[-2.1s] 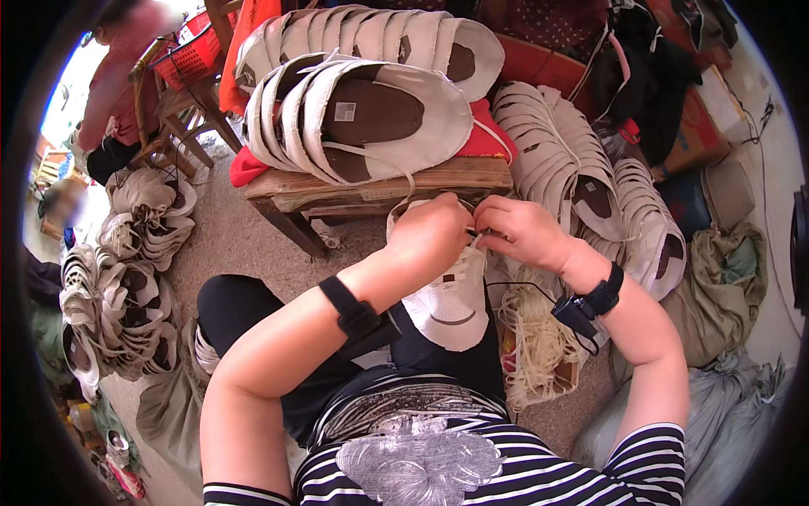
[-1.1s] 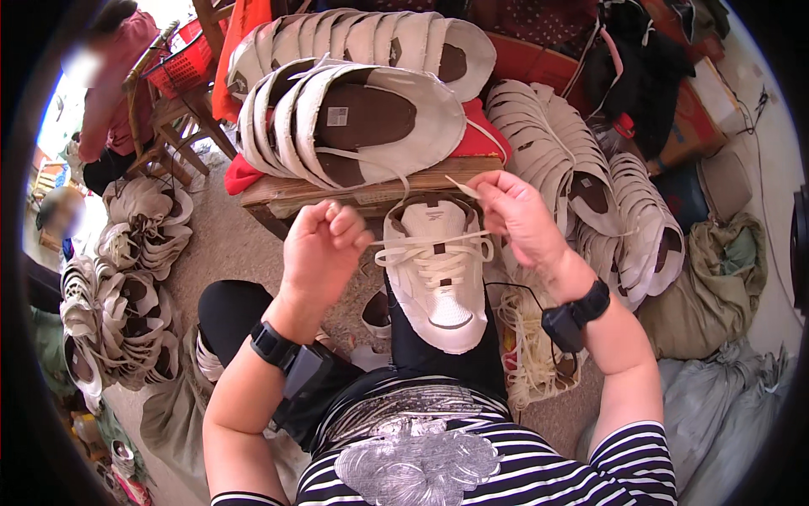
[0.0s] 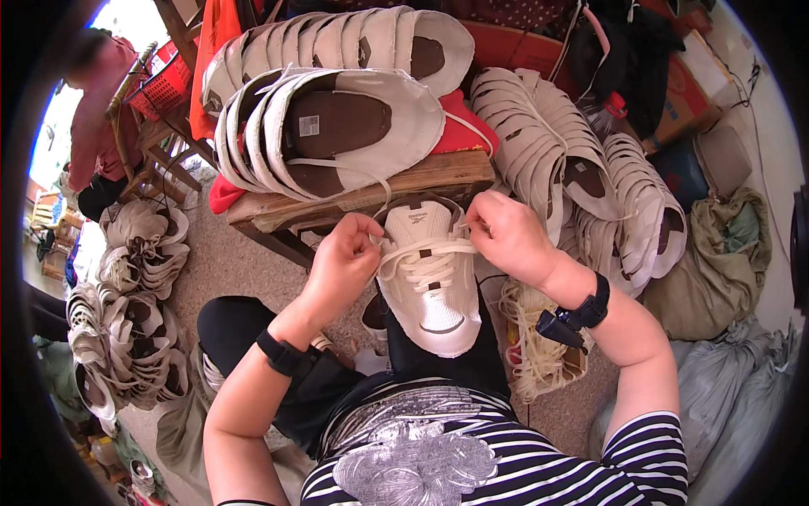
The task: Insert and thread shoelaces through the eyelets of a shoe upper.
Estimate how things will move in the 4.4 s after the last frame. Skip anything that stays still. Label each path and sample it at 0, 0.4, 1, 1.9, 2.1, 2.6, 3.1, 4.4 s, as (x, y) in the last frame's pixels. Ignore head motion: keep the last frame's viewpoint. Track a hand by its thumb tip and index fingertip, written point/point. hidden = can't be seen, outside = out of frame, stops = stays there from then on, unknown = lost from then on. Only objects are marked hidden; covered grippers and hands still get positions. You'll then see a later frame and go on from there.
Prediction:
white shoe upper: (373, 318) (373, 318) (373, 318) (373, 318) (373, 318) (373, 318) (389, 306) (451, 266)
left hand: (373, 248)/(376, 236) (378, 255)/(388, 234) (375, 245)/(384, 229) (386, 243)/(381, 238) (388, 232)/(385, 236) (351, 249)/(357, 248) (387, 339)/(383, 337) (409, 238)/(387, 195)
right hand: (475, 227)/(476, 221) (464, 229)/(456, 220) (470, 232)/(455, 217) (461, 228)/(465, 221) (448, 224)/(455, 227) (438, 195)/(438, 192) (448, 213)/(445, 202) (503, 223)/(480, 232)

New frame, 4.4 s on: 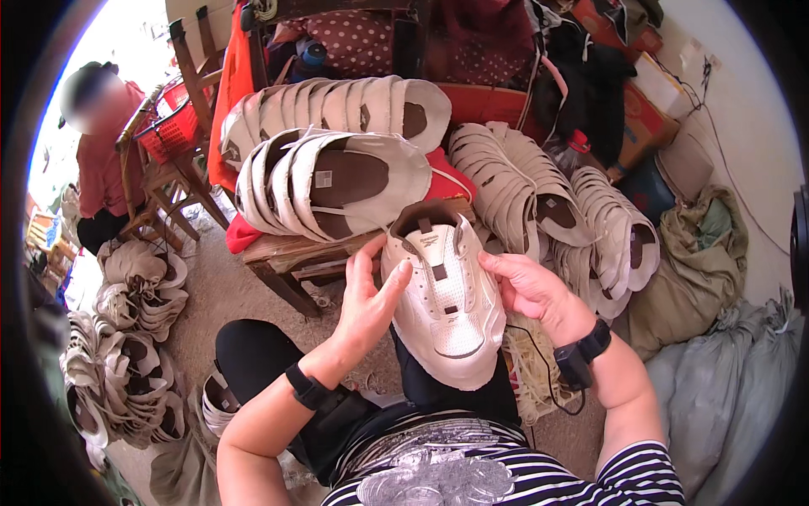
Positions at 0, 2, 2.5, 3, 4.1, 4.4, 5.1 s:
cream flat shoelace: hidden (501, 297) (494, 314) (465, 332) (453, 306) stops
left hand: (409, 267)/(386, 236) (441, 302)/(439, 252) (443, 351)/(448, 360) (458, 341)/(458, 352) (437, 319)/(443, 301) stops
right hand: (485, 252)/(466, 263) (501, 296)/(497, 304) (544, 287)/(546, 290) (482, 322)/(464, 302) (463, 313)/(469, 309) (465, 306)/(471, 301) (459, 307)/(461, 303)

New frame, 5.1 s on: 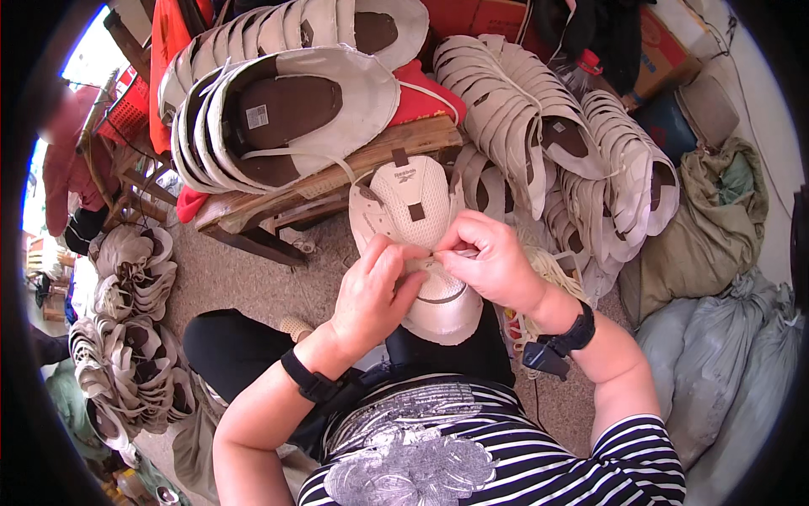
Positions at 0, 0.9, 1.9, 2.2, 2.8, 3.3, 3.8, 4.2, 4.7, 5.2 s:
cream flat shoelace: (436, 254) (423, 258) (417, 254) (423, 251) (426, 250) (424, 250) (423, 253) (421, 250) (431, 247) (442, 245)
left hand: (421, 278)/(422, 256) (411, 264)/(411, 249) (136, 333)/(135, 323) (259, 274)/(262, 252) (400, 265)/(399, 275) (400, 255)/(393, 260) (386, 270)/(397, 241) (403, 263)/(390, 250) (420, 225)/(410, 233) (423, 248)/(428, 240)
right hand: (442, 260)/(445, 256) (431, 252)/(431, 247) (595, 235)/(589, 229) (601, 257)/(596, 255) (459, 245)/(458, 252) (455, 249)/(459, 252) (459, 243)/(446, 224) (463, 250)/(445, 229) (460, 254)/(456, 231) (460, 251)/(462, 232)

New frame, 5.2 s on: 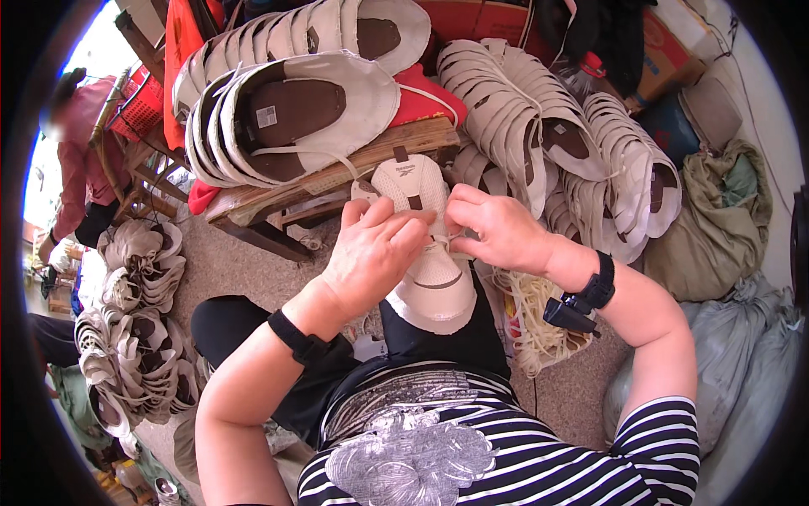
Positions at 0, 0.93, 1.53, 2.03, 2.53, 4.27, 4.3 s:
cream flat shoelace: (440, 239) (439, 236) (412, 231) (393, 252) (516, 289) (409, 247) (408, 247)
left hand: (421, 242)/(426, 234) (423, 236)/(422, 232) (405, 225)/(403, 221) (365, 209)/(376, 200) (487, 365)/(513, 357) (328, 145)/(389, 176) (316, 152)/(376, 179)
right hand: (458, 246)/(459, 228) (440, 209)/(446, 211) (413, 235)/(410, 219) (414, 211)/(406, 198) unknown

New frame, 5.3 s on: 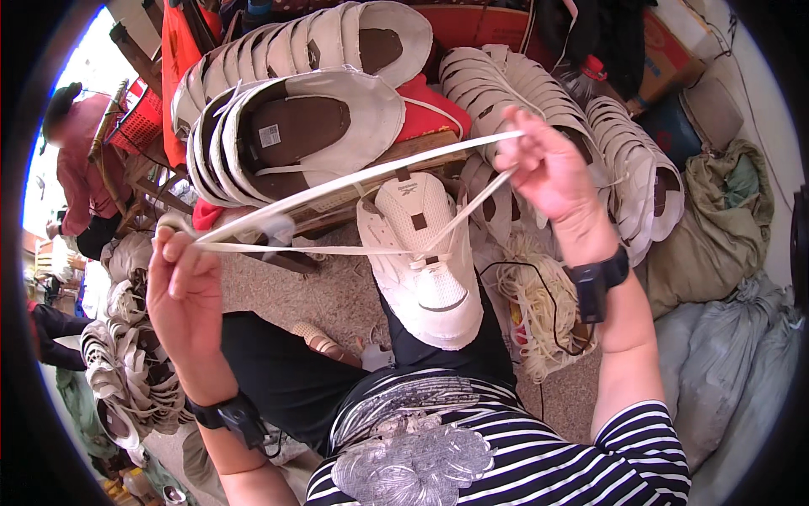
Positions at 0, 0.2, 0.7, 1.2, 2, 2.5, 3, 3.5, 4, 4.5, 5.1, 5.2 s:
cream flat shoelace: (423, 253) (430, 253) (428, 251) (433, 250) (435, 253) (434, 251) (430, 254) (428, 254) (431, 262) (529, 257) (435, 252) (436, 253)
left hand: (160, 241)/(166, 229) (152, 260)/(155, 248) (226, 264)/(241, 260) (388, 258)/(399, 267) (400, 268)/(391, 272) (403, 269)/(395, 265) (389, 268)/(393, 243) (405, 248)/(392, 248) (430, 172)/(428, 193) (494, 233)/(492, 276) (433, 155)/(440, 221) (434, 150)/(445, 219)
right hand: (527, 120)/(508, 117) (592, 137)/(584, 131) (596, 220)/(590, 218) (471, 238)/(466, 244) (470, 255)/(473, 269) (467, 250)/(477, 252) (473, 250)/(461, 228) (448, 237)/(455, 235) (460, 222)/(457, 242) unknown

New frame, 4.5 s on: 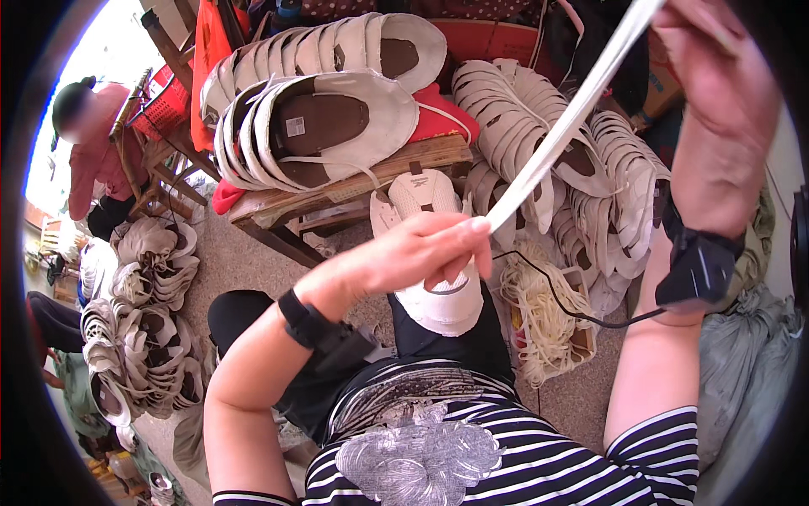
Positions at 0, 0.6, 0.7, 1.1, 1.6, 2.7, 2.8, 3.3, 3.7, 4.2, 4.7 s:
cream flat shoelace: (497, 219) (425, 239) (425, 239) (493, 134) (418, 232) (421, 242) stops
left hand: (474, 214)/(476, 257) (420, 148)/(427, 204) (421, 143)/(430, 200) (465, 107)/(475, 202) (158, 126)/(174, 125) (368, 235)/(380, 237) (367, 234)/(380, 239) (385, 246)/(390, 263) (391, 251)/(378, 254) (374, 236)/(383, 214) (384, 239)/(375, 226)
right hand: outside (452, 235)/(451, 223) (451, 228)/(453, 218) (451, 220)/(444, 212) (471, 138)/(457, 134) (464, 227)/(463, 227) (463, 227)/(464, 227) (458, 231)/(459, 227) (463, 221)/(460, 214) (468, 229)/(455, 214) (439, 223)/(445, 221)

